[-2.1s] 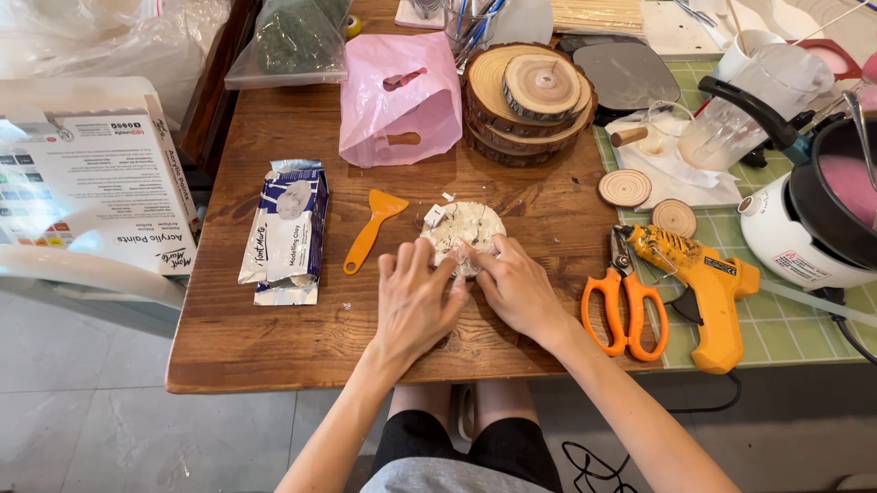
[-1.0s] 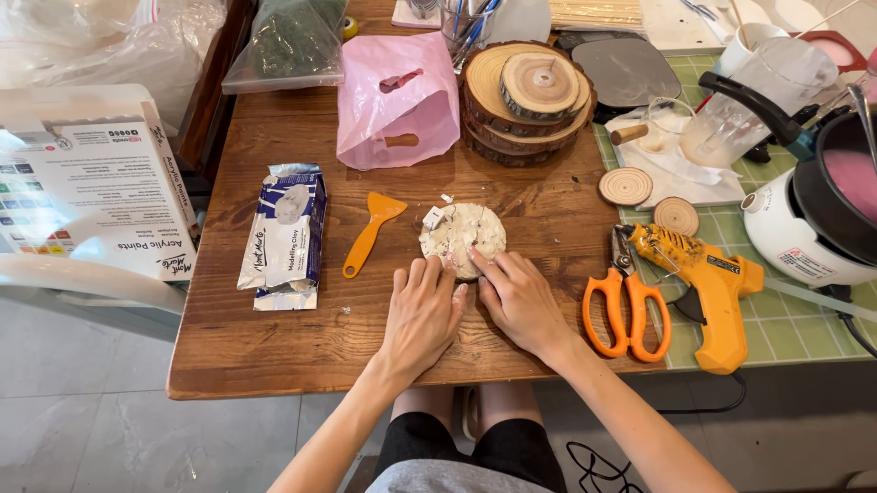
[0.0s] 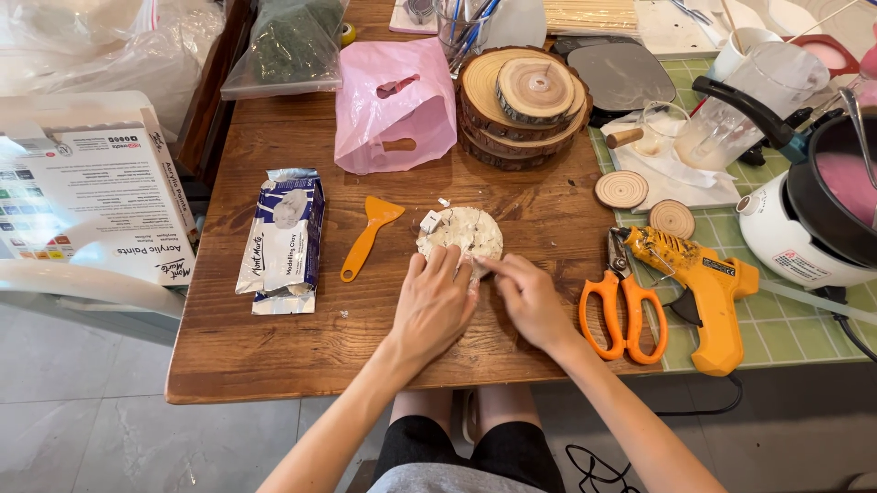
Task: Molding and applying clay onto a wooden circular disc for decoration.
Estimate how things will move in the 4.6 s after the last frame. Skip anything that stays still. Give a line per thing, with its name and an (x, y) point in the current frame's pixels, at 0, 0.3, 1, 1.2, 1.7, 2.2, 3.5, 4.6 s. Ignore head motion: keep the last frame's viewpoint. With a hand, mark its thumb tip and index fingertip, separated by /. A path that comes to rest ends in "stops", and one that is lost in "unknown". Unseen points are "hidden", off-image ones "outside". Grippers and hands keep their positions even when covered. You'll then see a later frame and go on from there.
left hand: (473, 287)/(461, 265) (461, 282)/(460, 259) (450, 299)/(449, 263) (452, 300)/(449, 260) (443, 304)/(434, 277) (429, 294)/(426, 271) (430, 281)/(430, 268) (445, 311)/(451, 282)
right hand: (501, 280)/(477, 263) (499, 279)/(481, 252) (492, 285)/(474, 254) (486, 281)/(465, 250) (469, 285)/(450, 251) (473, 281)/(451, 252) (461, 285)/(450, 252) (495, 303)/(471, 271)

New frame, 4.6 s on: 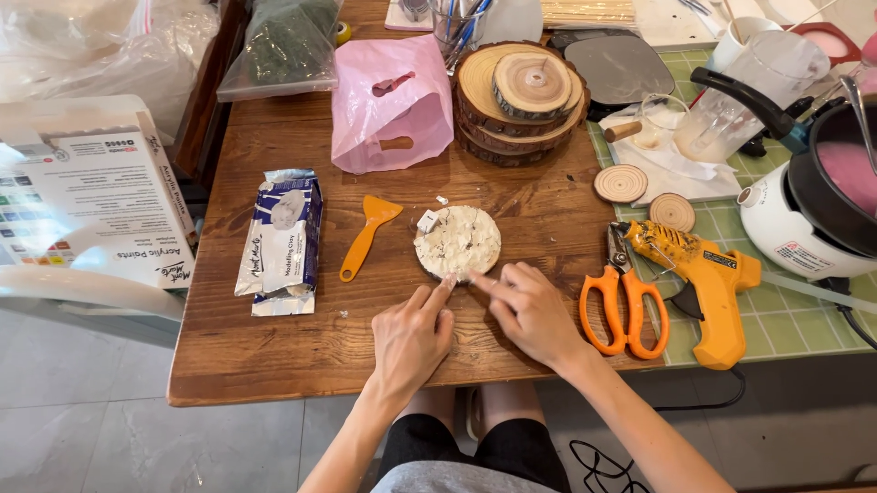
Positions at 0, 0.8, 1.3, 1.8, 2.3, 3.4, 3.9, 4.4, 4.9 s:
left hand: (443, 309)/(448, 279) (453, 316)/(455, 280) (451, 316)/(453, 280) (430, 320)/(452, 280) (451, 316)/(458, 282) (478, 276)/(478, 281) (503, 288)/(487, 246) (505, 292)/(482, 252) (498, 302)/(482, 258)
right hand: (492, 300)/(469, 268) (496, 303)/(472, 272) (492, 312)/(473, 278) (507, 310)/(489, 278) (530, 276)/(512, 265) (537, 272)/(523, 272) (524, 251)/(516, 245) (509, 270)/(492, 240) (520, 287)/(498, 244)

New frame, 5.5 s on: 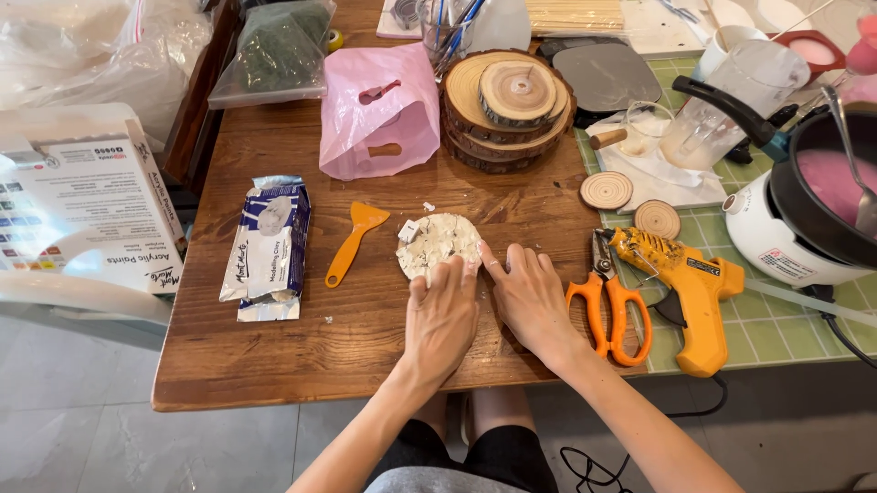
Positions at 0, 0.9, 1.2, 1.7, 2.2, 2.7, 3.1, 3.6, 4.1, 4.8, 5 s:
left hand: (462, 299)/(462, 264) (461, 315)/(462, 278) (471, 312)/(466, 271) (471, 314)/(465, 270) (469, 314)/(465, 275) (469, 310)/(465, 290) (472, 300)/(463, 260) (465, 301)/(461, 274) (455, 304)/(456, 282) (467, 311)/(464, 280) (460, 309)/(462, 282)
right hand: (510, 284)/(485, 241) (505, 277)/(486, 247) (506, 271)/(485, 244) (494, 293)/(483, 263) (495, 291)/(484, 259) (508, 291)/(482, 253) (507, 275)/(482, 245) (500, 286)/(472, 250) (499, 297)/(474, 264) (500, 294)/(491, 254) (484, 286)/(497, 230)

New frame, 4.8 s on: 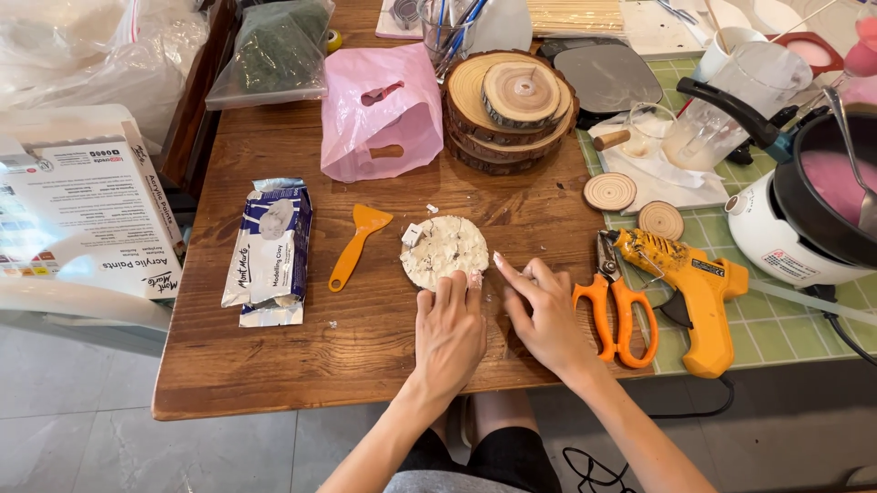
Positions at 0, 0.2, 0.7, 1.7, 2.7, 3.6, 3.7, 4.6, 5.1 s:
left hand: (472, 314)/(468, 282) (465, 311)/(467, 284) (467, 315)/(469, 288) (471, 313)/(472, 280) (467, 320)/(466, 286) (463, 327)/(460, 291) (455, 325)/(451, 293) (394, 284)/(357, 247) (475, 335)/(470, 300)
right hand: (505, 296)/(496, 256) (489, 288)/(502, 231) (485, 272)/(498, 215) (502, 312)/(495, 265) (507, 314)/(485, 274) (509, 314)/(485, 274) (509, 300)/(495, 259) (501, 294)/(493, 262) (496, 322)/(484, 305)

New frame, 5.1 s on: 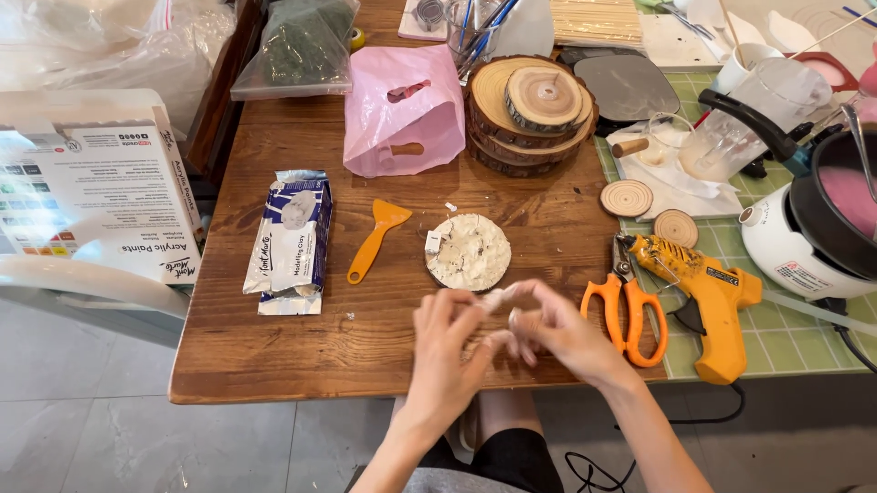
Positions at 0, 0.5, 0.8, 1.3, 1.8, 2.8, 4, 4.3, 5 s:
left hand: (492, 331)/(490, 296) (472, 344)/(474, 333) (458, 347)/(453, 341) (414, 287)/(415, 277) (436, 313)/(431, 274) (442, 301)/(431, 272) (422, 293)/(429, 271) (428, 296)/(428, 274) (417, 291)/(429, 267)
right hand: (512, 320)/(499, 303) (479, 335)/(466, 322) (472, 343)/(462, 352) (494, 312)/(481, 307) (482, 322)/(471, 319) (509, 292)/(502, 268) (464, 302)/(444, 259) (466, 306)/(449, 262) (455, 308)/(445, 270)

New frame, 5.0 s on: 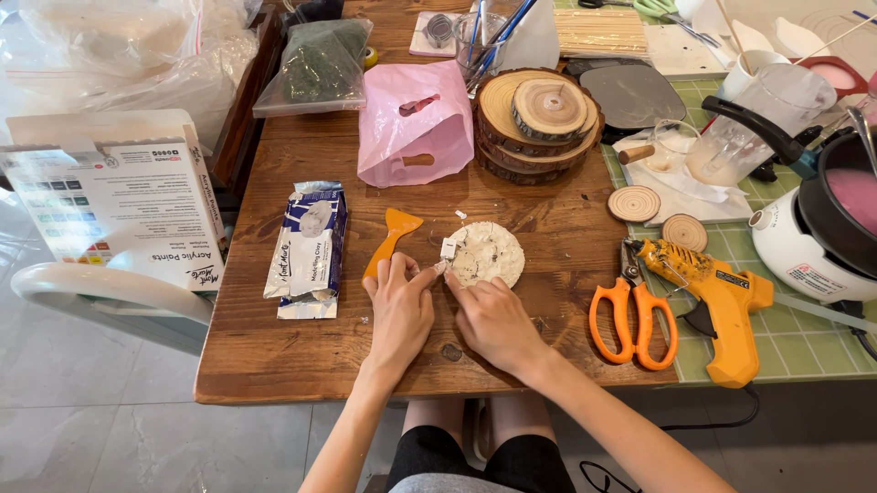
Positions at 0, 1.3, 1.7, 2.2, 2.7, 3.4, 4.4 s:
clay-covered wooden disc: (484, 259) (483, 259) (483, 257) (483, 258) (480, 261) (479, 262) (468, 288)
left hand: (423, 294)/(435, 271) (414, 274)/(434, 258) (428, 288)/(432, 275) (426, 285)/(433, 265) (423, 279)/(432, 266) (415, 265)/(418, 207) (464, 182)/(471, 174)
right hand: (461, 310)/(451, 274) (459, 309)/(470, 272) (458, 307)/(469, 273) (460, 306)/(468, 272) (467, 302)/(467, 275) (534, 306)/(523, 279) (550, 289)/(556, 279)

